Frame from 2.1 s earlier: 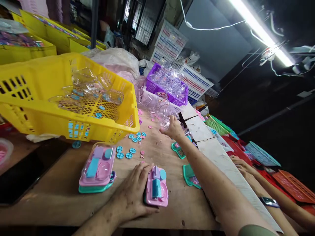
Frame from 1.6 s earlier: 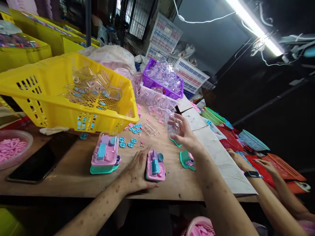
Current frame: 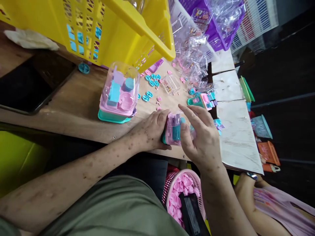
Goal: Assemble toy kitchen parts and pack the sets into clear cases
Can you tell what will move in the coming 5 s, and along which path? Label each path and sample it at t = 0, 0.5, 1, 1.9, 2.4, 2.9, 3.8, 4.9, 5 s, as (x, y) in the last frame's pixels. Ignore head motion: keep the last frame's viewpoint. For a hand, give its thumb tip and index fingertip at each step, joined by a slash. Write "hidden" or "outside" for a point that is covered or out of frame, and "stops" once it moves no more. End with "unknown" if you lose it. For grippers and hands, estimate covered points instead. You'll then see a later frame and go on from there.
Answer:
small pink and teal toy kitchen set: (173, 129) (173, 130) (173, 130) (171, 133) (170, 132) (143, 110) stops
small pink and teal toy kitchen set: (218, 127) (218, 127) (218, 127) (218, 127) (218, 127) (237, 139) (176, 141) (178, 139) (179, 139)
clear plastic cover: (180, 128) (181, 128) (177, 129) (176, 128) (174, 127) (146, 102) stops
clear plastic cover: (170, 84) (170, 84) (170, 84) (170, 84) (170, 84) (170, 84) (172, 79) (203, 133) (208, 133)
left hand: (168, 148)/(174, 113) (168, 149)/(172, 116) (168, 150)/(172, 117) (167, 125)/(169, 114) (168, 125)/(166, 104) (154, 146)/(150, 120) (169, 157)/(179, 118) (173, 157)/(182, 124) (173, 157)/(182, 123)
right hand: (182, 124)/(177, 104) (181, 125)/(176, 108) (183, 125)/(177, 109) (182, 124)/(179, 112) (186, 115)/(182, 104) (210, 109)/(223, 105) (173, 82)/(181, 67) (204, 137)/(197, 125) (203, 137)/(205, 117)

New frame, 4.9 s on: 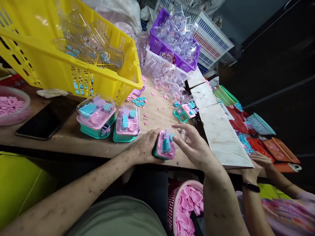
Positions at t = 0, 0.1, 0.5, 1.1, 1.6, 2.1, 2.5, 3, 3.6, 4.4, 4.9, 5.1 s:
small pink and teal toy kitchen set: (165, 145) (165, 145) (166, 143) (167, 144) (168, 146) (167, 145) (166, 146) (166, 146) (159, 134) (150, 125) stops
small pink and teal toy kitchen set: (186, 112) (186, 112) (186, 112) (186, 112) (186, 112) (186, 112) (186, 112) (186, 112) (186, 112) (179, 136) (174, 142) (174, 144)
clear plastic cover: (183, 136) (186, 135) (177, 141) (168, 142) (171, 143) (169, 142) (168, 144) (169, 142) (161, 131) (151, 121) stops
left hand: (163, 163)/(165, 131) (163, 163)/(165, 131) (163, 162)/(164, 130) (164, 162)/(164, 130) (164, 164)/(164, 132) (164, 165)/(163, 131) (164, 165)/(163, 132) (162, 166)/(162, 131) (164, 163)/(181, 151) (174, 156)/(179, 132) (170, 151)/(179, 129) (171, 156)/(177, 129)
right hand: (175, 136)/(172, 129) (174, 137)/(177, 122) (170, 153)/(165, 129) (171, 137)/(164, 125) (170, 141)/(163, 127) (169, 140)/(161, 127) (171, 140)/(166, 127) (173, 136)/(173, 123) (167, 117)/(166, 114) (189, 142)/(189, 126) (191, 115)/(185, 114) (185, 105)/(190, 101)

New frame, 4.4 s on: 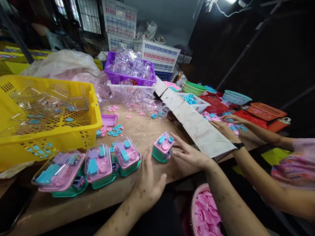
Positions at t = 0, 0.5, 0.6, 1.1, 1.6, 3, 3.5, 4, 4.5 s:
small pink and teal toy kitchen set: (163, 147) (158, 157) (160, 158) (163, 162) stops
clear plastic cover: hidden (162, 112) (163, 110) (160, 109) (161, 113) hidden (156, 184) (147, 161) (149, 160)
left hand: (160, 174)/(152, 149) (158, 168)/(151, 146) (162, 173)/(152, 145) (167, 176)/(154, 147) (167, 179)/(157, 148) (166, 176)/(155, 148) (170, 179)/(152, 147) stops
right hand: (171, 151)/(166, 134) (164, 124)/(161, 124) (158, 116)/(162, 109) (160, 111)/(164, 107) (160, 112)/(162, 108) outside/(182, 235) (185, 172)/(168, 161) (158, 156)/(143, 145) (156, 155)/(146, 146)

